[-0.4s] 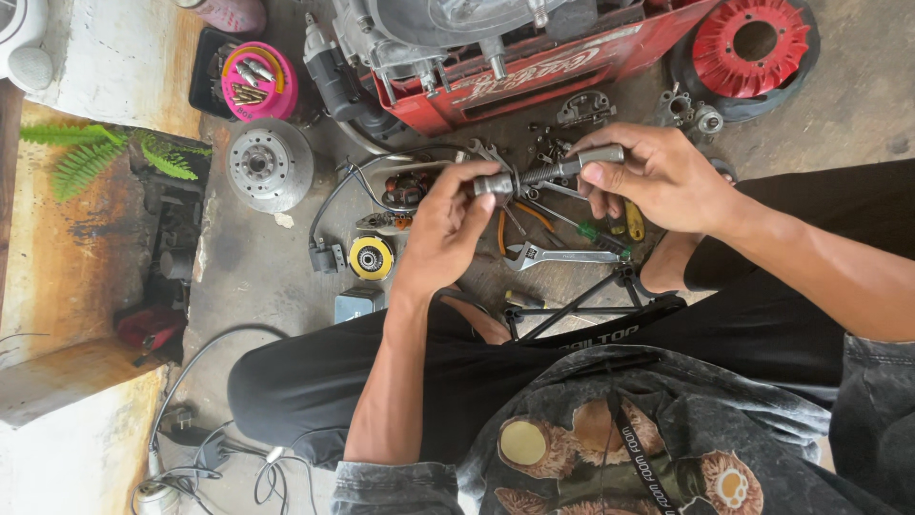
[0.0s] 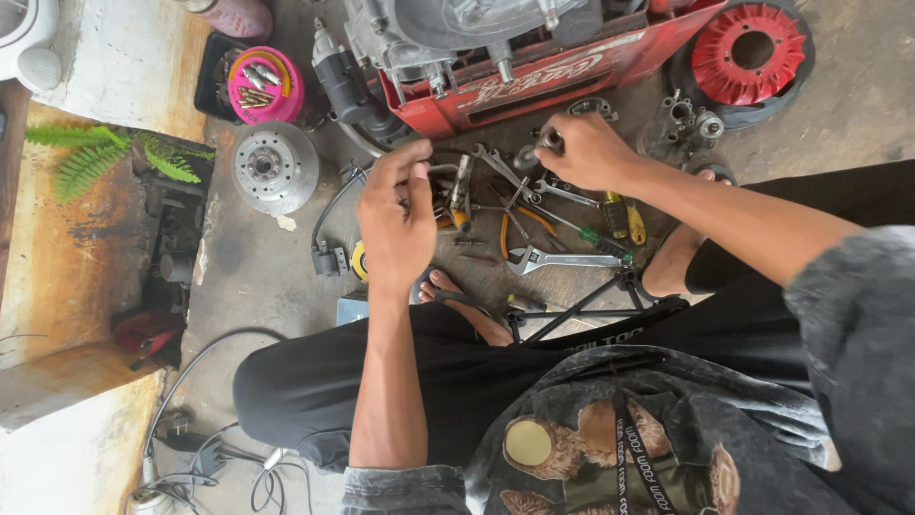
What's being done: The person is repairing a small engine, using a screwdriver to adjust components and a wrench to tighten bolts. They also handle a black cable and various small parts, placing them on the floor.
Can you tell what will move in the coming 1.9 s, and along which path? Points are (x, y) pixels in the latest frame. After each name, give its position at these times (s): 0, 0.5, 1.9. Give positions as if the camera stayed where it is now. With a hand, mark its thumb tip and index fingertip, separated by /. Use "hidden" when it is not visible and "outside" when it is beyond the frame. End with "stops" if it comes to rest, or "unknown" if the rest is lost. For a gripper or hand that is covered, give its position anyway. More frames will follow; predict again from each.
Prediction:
metal socket wrench handle: (532, 154) (503, 122) (363, 117)
left hand: (412, 172)/(424, 141) (340, 163)/(355, 147) (74, 135)/(102, 118)
right hand: (541, 155)/(544, 141) (511, 138)/(526, 126) (412, 158)/(409, 163)

